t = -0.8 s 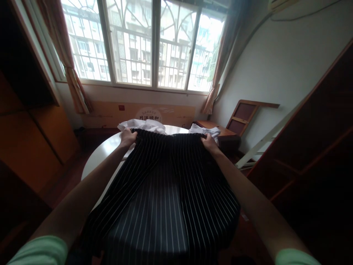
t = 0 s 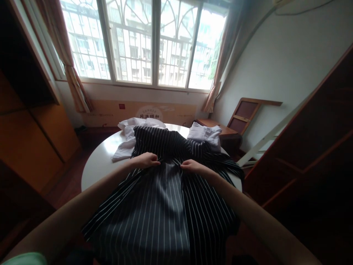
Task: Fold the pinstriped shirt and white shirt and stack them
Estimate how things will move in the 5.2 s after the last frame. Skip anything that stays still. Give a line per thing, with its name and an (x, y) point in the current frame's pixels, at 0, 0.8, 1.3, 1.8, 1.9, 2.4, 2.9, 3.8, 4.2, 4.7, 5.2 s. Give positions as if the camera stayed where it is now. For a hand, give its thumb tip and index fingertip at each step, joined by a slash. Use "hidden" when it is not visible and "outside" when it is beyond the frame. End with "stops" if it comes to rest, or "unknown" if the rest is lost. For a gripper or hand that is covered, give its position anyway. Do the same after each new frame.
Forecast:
left hand: (161, 166)/(155, 166) (165, 161)/(166, 160) (169, 161)/(170, 160) (166, 155)/(167, 154) (167, 155)/(167, 155) (171, 160)/(171, 161) stops
right hand: (179, 167)/(182, 171) (176, 164)/(176, 160) (176, 165)/(175, 166) (174, 160)/(173, 160) (174, 158)/(174, 159) (174, 161)/(174, 161) (177, 159)/(174, 157) (175, 159)/(175, 158) (177, 157)/(176, 156) (174, 156)/(174, 157) (173, 158)/(173, 157)

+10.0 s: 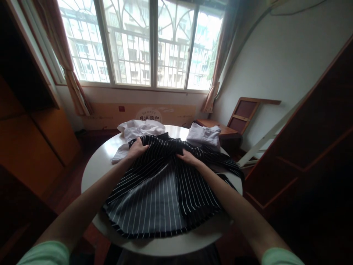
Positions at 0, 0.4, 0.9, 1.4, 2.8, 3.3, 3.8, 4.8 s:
black pinstriped shirt: (168, 181) (168, 183) (168, 183) (168, 183) (170, 184) (172, 188) stops
right hand: (177, 154)/(179, 150) (179, 206)/(183, 195) (189, 198)/(185, 201) (201, 193)/(197, 189) (192, 208)/(189, 208) (214, 170)/(215, 178) (185, 170)/(180, 167) (178, 164)/(178, 165)

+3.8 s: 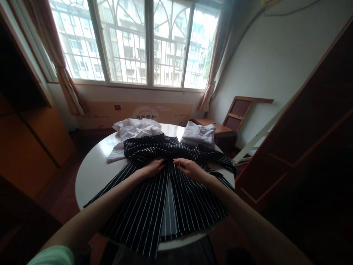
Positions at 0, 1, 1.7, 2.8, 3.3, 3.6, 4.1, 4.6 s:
left hand: (165, 166)/(168, 161) (167, 162)/(168, 161) (168, 162)/(167, 160) (168, 160)/(167, 158) (168, 160)/(167, 158) (166, 158)/(165, 156) (158, 153)/(158, 151) (164, 156)/(164, 153)
right hand: (179, 167)/(174, 164) (173, 162)/(173, 163) (174, 162)/(176, 160) (174, 162)/(171, 158) (176, 163)/(176, 160) (174, 167)/(171, 163) (175, 170)/(181, 169) (180, 167)/(179, 166)

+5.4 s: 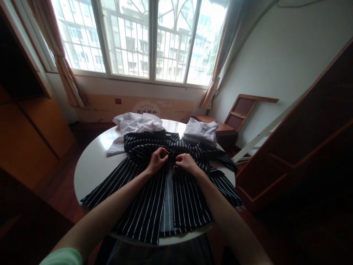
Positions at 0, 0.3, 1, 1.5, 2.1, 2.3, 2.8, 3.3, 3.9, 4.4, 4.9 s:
left hand: (169, 155)/(168, 154) (170, 157)/(170, 155) (171, 162)/(174, 161) (170, 159)/(171, 157) (171, 161)/(172, 161) (171, 160)/(172, 159) (171, 160)/(172, 159) (171, 160)/(171, 159) (171, 161)/(175, 155) (170, 158)/(171, 158) (170, 157)/(171, 157)
right hand: (176, 163)/(175, 164) (174, 160)/(176, 160) (176, 154)/(178, 153) (172, 157)/(176, 157) (176, 158)/(175, 158) (174, 159)/(173, 159) (174, 158)/(172, 158) (173, 157)/(173, 159) (173, 159)/(173, 160) (171, 157)/(173, 158) (173, 154)/(172, 159)

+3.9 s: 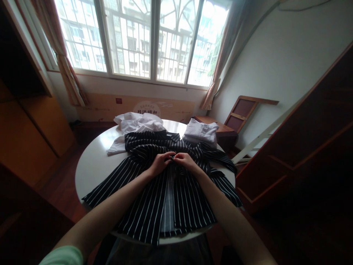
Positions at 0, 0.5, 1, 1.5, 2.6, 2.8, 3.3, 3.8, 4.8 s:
left hand: (172, 161)/(176, 155) (171, 158)/(172, 158) (171, 157)/(172, 157) (170, 158)/(173, 158) (166, 175)/(166, 173) (167, 173)/(166, 173) (169, 171)/(168, 171) stops
right hand: (173, 159)/(173, 160) (172, 157)/(174, 158) (174, 154)/(172, 159) (175, 155)/(174, 157) (175, 172)/(175, 171) (171, 170)/(173, 170) stops

